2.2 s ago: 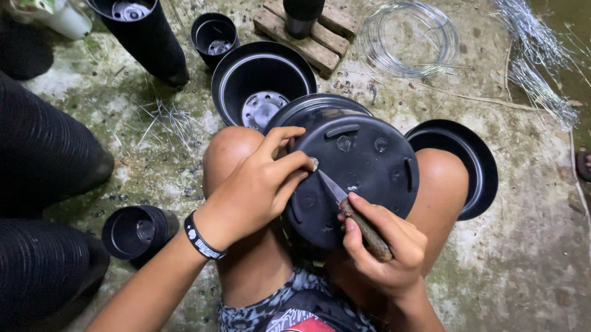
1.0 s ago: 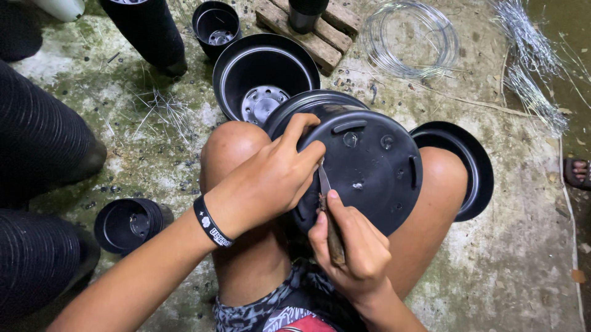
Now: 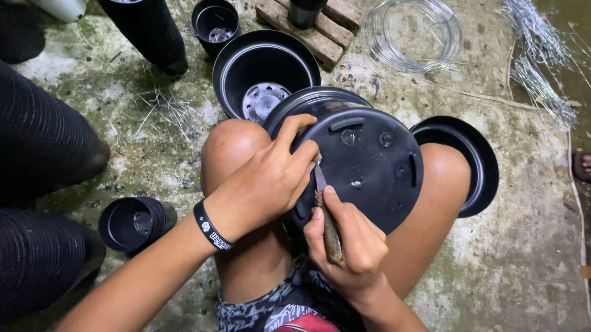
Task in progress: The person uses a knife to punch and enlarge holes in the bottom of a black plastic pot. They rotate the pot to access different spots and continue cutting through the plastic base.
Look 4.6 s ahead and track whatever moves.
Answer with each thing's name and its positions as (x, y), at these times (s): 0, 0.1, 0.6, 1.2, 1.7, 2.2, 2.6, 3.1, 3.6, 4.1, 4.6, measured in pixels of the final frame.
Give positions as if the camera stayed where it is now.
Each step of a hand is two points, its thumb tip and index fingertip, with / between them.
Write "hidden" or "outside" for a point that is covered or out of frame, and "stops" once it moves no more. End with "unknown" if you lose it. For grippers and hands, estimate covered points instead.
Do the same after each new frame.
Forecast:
wooden-handled knife: (326, 213) (323, 205) (324, 210) (319, 211) (317, 210) (313, 204) (312, 206) (326, 211) (371, 219) (387, 228) (405, 229)
left hand: (308, 168)/(310, 153) (310, 168)/(310, 153) (307, 168)/(311, 151) (306, 168)/(307, 154) (308, 162)/(306, 150) (306, 160)/(305, 146) (299, 148)/(303, 136) (192, 169)/(186, 163) (253, 187)/(272, 167) (296, 168)/(300, 160) (318, 164)/(324, 123)
right hand: (319, 203)/(326, 185) (317, 203)/(325, 187) (317, 201)/(325, 183) (313, 202)/(321, 186) (309, 199)/(319, 185) (301, 195)/(312, 182) (303, 198)/(317, 184) (319, 206)/(331, 188) (374, 219)/(376, 200) (394, 230)/(392, 212) (410, 234)/(413, 215)

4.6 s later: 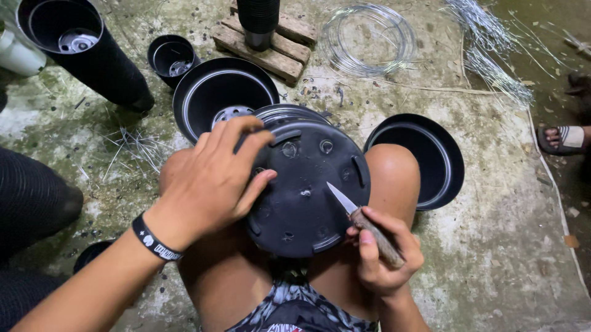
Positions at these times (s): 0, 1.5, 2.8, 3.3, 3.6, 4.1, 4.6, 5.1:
wooden-handled knife: (363, 223) (352, 208) (383, 149) (386, 165) (370, 195) (344, 201) (343, 210) (372, 207)
large black plastic pot: (301, 182) (297, 187) (293, 189) (293, 190) (292, 192) (291, 191) (292, 189) (304, 186)
left hand: (267, 175)/(266, 136) (279, 166)/(289, 140) (290, 177)/(303, 148) (319, 167)/(326, 156) (320, 166)/(320, 157) (314, 168)/(318, 157) (315, 167)/(319, 156) (274, 156)/(282, 139)
right hand: (368, 227)/(368, 208) (353, 208)/(352, 193) (390, 152)/(377, 145) (389, 167)/(378, 157) (375, 187)/(366, 175) (342, 195)/(341, 182) (342, 200)/(340, 189) (378, 204)/(374, 192)

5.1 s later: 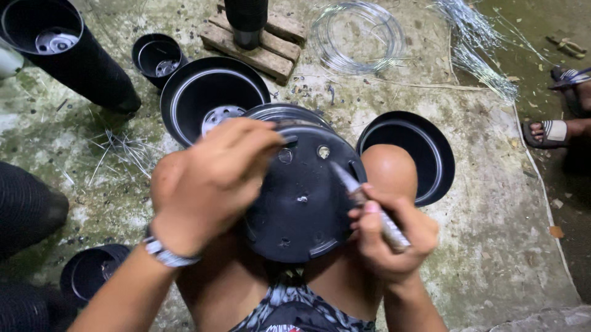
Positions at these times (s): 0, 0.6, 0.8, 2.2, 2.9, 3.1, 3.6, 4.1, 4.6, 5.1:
wooden-handled knife: (367, 204) (391, 211) (387, 212) (402, 228) (376, 222) (378, 225) (381, 237) (385, 239) (379, 250) (380, 247)
large black plastic pot: (297, 184) (291, 182) (291, 182) (291, 178) stops
left hand: (267, 155)/(275, 137) (151, 251)/(152, 241) (145, 214)/(141, 196) (267, 213)/(229, 161) (250, 208)/(234, 160) stops
right hand: (372, 200)/(368, 188) (393, 213)/(394, 198) (386, 215)/(387, 198) (407, 229)/(399, 215) (372, 220)/(367, 211) (374, 218)/(370, 208) (385, 229)/(380, 218) (396, 230)/(384, 223) (384, 243)/(382, 230) (386, 240)/(381, 227)

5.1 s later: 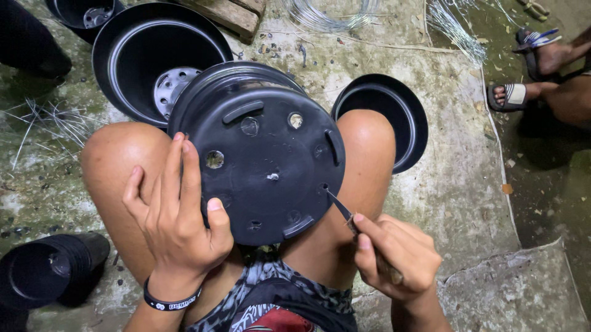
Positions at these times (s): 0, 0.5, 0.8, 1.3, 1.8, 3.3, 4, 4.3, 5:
wooden-handled knife: (361, 234) (362, 216) (359, 215) (357, 225) (361, 232) (373, 220) (369, 210) (369, 195) (370, 202)
right hand: (366, 226)/(362, 213) (363, 209)/(359, 203) (358, 206)/(352, 200) (360, 216)/(355, 208) (365, 220)/(357, 214) (379, 231)/(375, 206) (382, 209)/(363, 197) (373, 185)/(357, 184) (369, 194)/(356, 191)

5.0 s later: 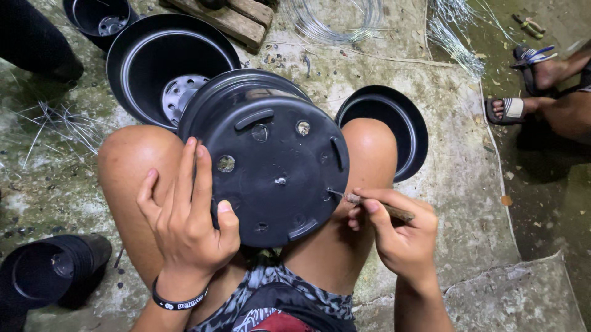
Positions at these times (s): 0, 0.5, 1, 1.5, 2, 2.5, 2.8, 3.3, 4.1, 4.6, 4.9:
wooden-handled knife: (369, 204) (377, 222) (391, 230) (384, 228) (378, 231) (435, 230) (427, 234) (454, 232) (427, 200) (396, 212) (364, 206)
large black plastic pot: (266, 161) (265, 162) (268, 157) (269, 157) (272, 158) (268, 162) (263, 164) (278, 186) (327, 163) (284, 183) (278, 180)
left hand: (223, 201)/(201, 147) (233, 207)/(224, 155) (318, 207)/(324, 186) (319, 202)/(317, 201) (331, 192)/(329, 187) (331, 215)/(329, 210) (333, 213)/(332, 213) (339, 205)/(362, 205) (304, 172)/(329, 157) (295, 181)/(311, 169) (290, 177)/(297, 167)
right hand: (369, 196)/(357, 194) (387, 225)/(379, 209) (404, 234)/(396, 217) (396, 232)/(386, 215) (386, 233)/(376, 218) (458, 252)/(439, 231) (450, 255)/(433, 233) (462, 263)/(460, 233) (428, 224)/(426, 197) (411, 229)/(403, 197) (377, 215)/(366, 193)

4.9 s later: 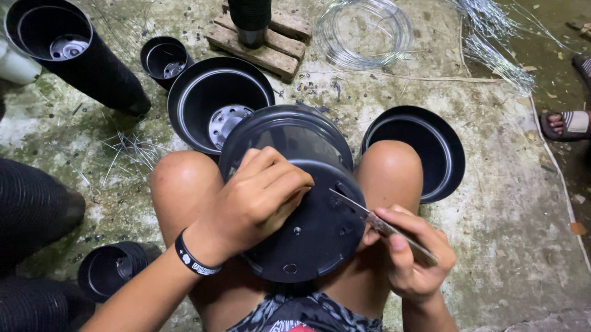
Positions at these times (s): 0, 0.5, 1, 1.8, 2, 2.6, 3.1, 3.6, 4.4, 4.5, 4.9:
wooden-handled knife: (381, 224) (358, 211) (350, 210) (341, 212) (335, 211) (340, 222) (377, 233) (407, 228) (335, 205) (323, 200) (309, 187)
large black plastic pot: (292, 196) (287, 192) (285, 192) (283, 191) (283, 191) (280, 191) (281, 195) (286, 204) (299, 196) (297, 195) (290, 192)
left hand: (304, 194)/(308, 184) (297, 189)/(301, 179) (296, 184)/(293, 179) (297, 184)/(292, 182) (297, 187)/(292, 183) (295, 185)/(290, 181) (286, 192)/(307, 170) (291, 176)/(298, 160) (262, 178)/(259, 169) (259, 177)/(257, 167) (257, 177)/(255, 165)
right hand: (394, 233)/(384, 211) (367, 212)/(358, 193) (352, 208)/(347, 192) (344, 207)/(337, 193) (340, 207)/(332, 193) (348, 213)/(339, 200) (398, 231)/(386, 216) (433, 240)/(414, 222) (340, 208)/(329, 194) (324, 201)/(316, 188) (311, 185)/(302, 174)

